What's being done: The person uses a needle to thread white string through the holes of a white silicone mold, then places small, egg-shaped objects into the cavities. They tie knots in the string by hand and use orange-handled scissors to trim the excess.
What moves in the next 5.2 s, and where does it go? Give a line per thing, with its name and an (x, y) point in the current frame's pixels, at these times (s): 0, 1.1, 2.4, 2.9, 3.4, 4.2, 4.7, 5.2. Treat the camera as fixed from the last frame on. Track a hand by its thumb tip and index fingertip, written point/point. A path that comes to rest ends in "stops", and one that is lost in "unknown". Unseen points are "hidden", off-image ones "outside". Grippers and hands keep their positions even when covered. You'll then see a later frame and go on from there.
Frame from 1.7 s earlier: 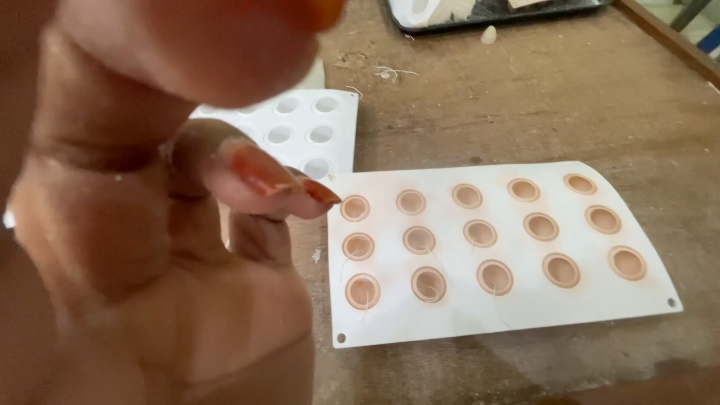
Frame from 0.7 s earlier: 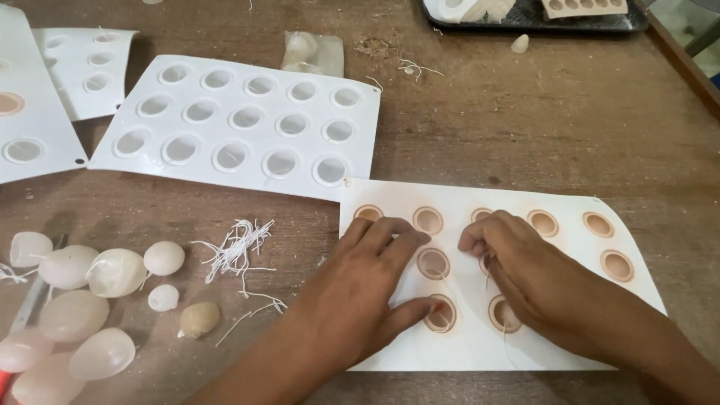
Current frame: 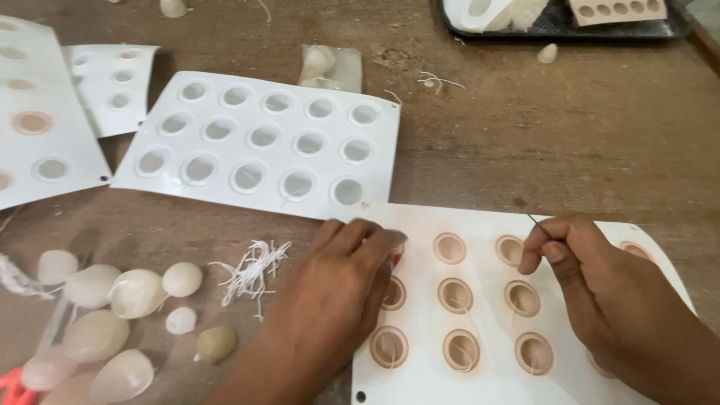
long metal needle: (542, 230) hidden (425, 241) (494, 256) (487, 262) (497, 274) (465, 270) (463, 280)
short white string: hidden (266, 290) (381, 247) (444, 263) (449, 282) (440, 260) stops
left hand: (386, 263)/(389, 243) (240, 271)/(243, 277) (375, 299)/(381, 257) (440, 289)/(442, 253) (442, 277)/(446, 272) (426, 267)/(441, 267) stops
right hand: (554, 262)/(540, 251) (275, 321)/(286, 306) (400, 275)/(391, 273) (470, 270)/(448, 276) (458, 279)/(443, 287) (490, 283)/(478, 265) (470, 293)/(469, 274) (479, 306)/(481, 283)

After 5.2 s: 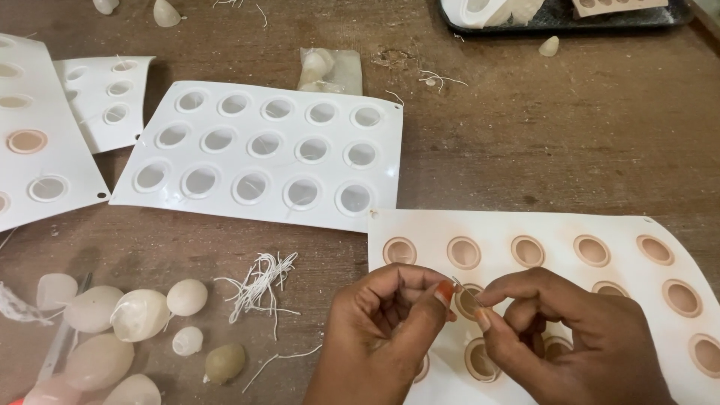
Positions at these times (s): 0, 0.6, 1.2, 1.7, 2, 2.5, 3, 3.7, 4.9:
right hand: (497, 329)/(497, 304) (498, 333)/(498, 308) (496, 334)/(495, 309) (482, 324)/(492, 309) (485, 326)/(488, 308) (484, 326)/(486, 304) (480, 330)/(476, 311) (479, 327)/(475, 315) (480, 324)/(477, 311)

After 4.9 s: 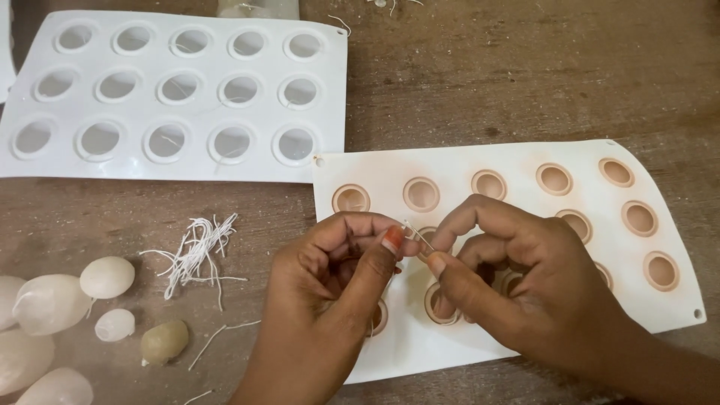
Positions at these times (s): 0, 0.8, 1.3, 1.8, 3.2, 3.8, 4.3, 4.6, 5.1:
short white string: (408, 232) (409, 234) (409, 232) (409, 230) (405, 234) (398, 228) (398, 241) (398, 235) (392, 245)
left hand: (393, 246)/(409, 239) (396, 245)/(408, 238) (395, 247)/(409, 244) (396, 247)/(411, 241) (390, 247)/(410, 248) (391, 254)/(392, 228) (388, 257)/(395, 244) (388, 260)/(393, 247) (412, 260)/(399, 215)

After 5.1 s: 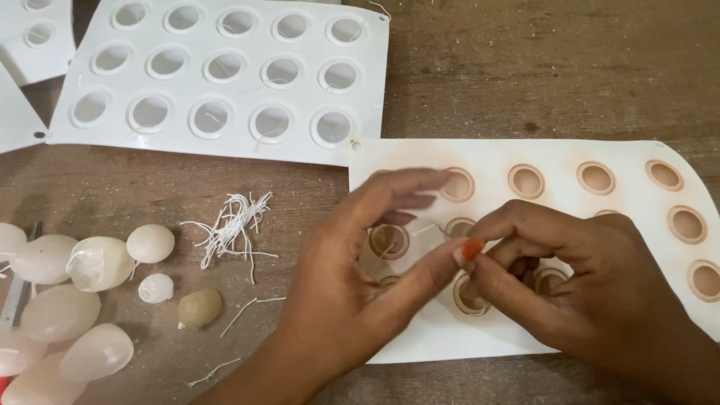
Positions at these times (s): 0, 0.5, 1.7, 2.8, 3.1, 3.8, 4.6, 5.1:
white silicone mold with peach-stained cavities: (534, 233) (534, 233) (549, 245) (561, 250) (548, 240) (547, 240) (548, 233) (549, 234)
long metal needle: (454, 241) (548, 206) (511, 243) (513, 244) (502, 223) (501, 168) (493, 115) (505, 101)
short white string: (423, 230) (461, 262) (557, 298) (532, 286) (527, 272) (572, 281) (512, 198) (487, 162)
left hand: (448, 242)/(435, 198) (463, 260)/(469, 242) (469, 199)/(464, 171) (493, 219)/(488, 192) (470, 198)/(466, 170) (473, 234)/(489, 223) (476, 202)/(474, 171) (478, 202)/(473, 175)
right hand: (477, 272)/(470, 257) (552, 219)/(548, 216) (507, 244)/(511, 259) (506, 212)/(563, 202) (505, 216)/(543, 199) (578, 153)/(577, 146) (503, 75)/(488, 97) (532, 46)/(511, 69)

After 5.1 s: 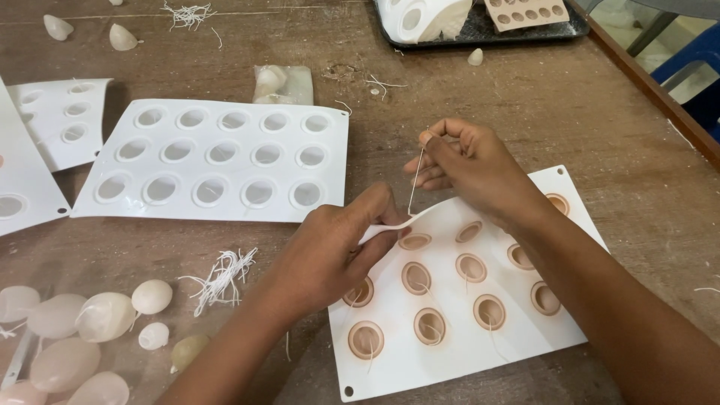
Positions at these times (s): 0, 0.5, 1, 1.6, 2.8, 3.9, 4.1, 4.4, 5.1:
white silicone mold with peach-stained cavities: (470, 268) (470, 270) (472, 275) (474, 275) (476, 277) (474, 274) (476, 275) (477, 275) (528, 250)
long metal needle: (417, 172) (412, 167) (405, 174) (411, 167) (419, 170) (426, 243) (427, 258) (429, 247) (432, 222)
short white string: (412, 215) (405, 201) (402, 201) (406, 195) (412, 205) hidden hidden hidden hidden
left hand: (396, 239)/(389, 221) (402, 249)/(381, 218) (399, 271)/(397, 210) (401, 273)/(404, 205) (403, 271)/(395, 253) (391, 272)/(386, 252) (393, 273)/(386, 252) (396, 271)/(392, 249) (438, 268)/(445, 252)
right hand: (426, 139)/(418, 152) (417, 144)/(409, 155) (407, 152)/(400, 159) (413, 148)/(409, 158) (424, 138)/(419, 151) (410, 258)/(418, 255) (412, 260)/(415, 252) (415, 268)/(418, 258) (444, 283)/(459, 266)

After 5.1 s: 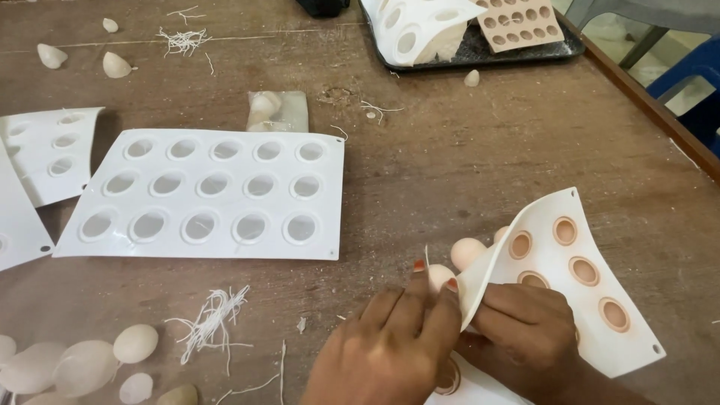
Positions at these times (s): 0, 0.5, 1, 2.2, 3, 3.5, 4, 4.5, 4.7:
white silicone mold with peach-stained cavities: (529, 287) (529, 289) (466, 299) stops
long metal needle: (428, 260) (428, 259) hidden (202, 268) (245, 244) (276, 226) (352, 237) (431, 249) (463, 254)
short white string: hidden hidden hidden hidden (212, 292) (252, 276) (336, 320) (395, 297) (395, 311)
left hand: (434, 312)/(441, 294) (438, 317)/(436, 295) (371, 288)/(346, 226) (173, 325)/(171, 302) (207, 312)/(194, 279) (211, 329)/(217, 287) (306, 345)/(330, 332) (389, 311)/(402, 290) (383, 306)/(395, 296)
right hand: (441, 325)/(457, 308) (440, 328)/(454, 309) (450, 308)/(457, 289) (202, 293)/(215, 284) (217, 285)/(222, 291) (249, 259)/(268, 267) (347, 291)/(350, 325) (426, 258)/(413, 279) (463, 233)/(429, 255)

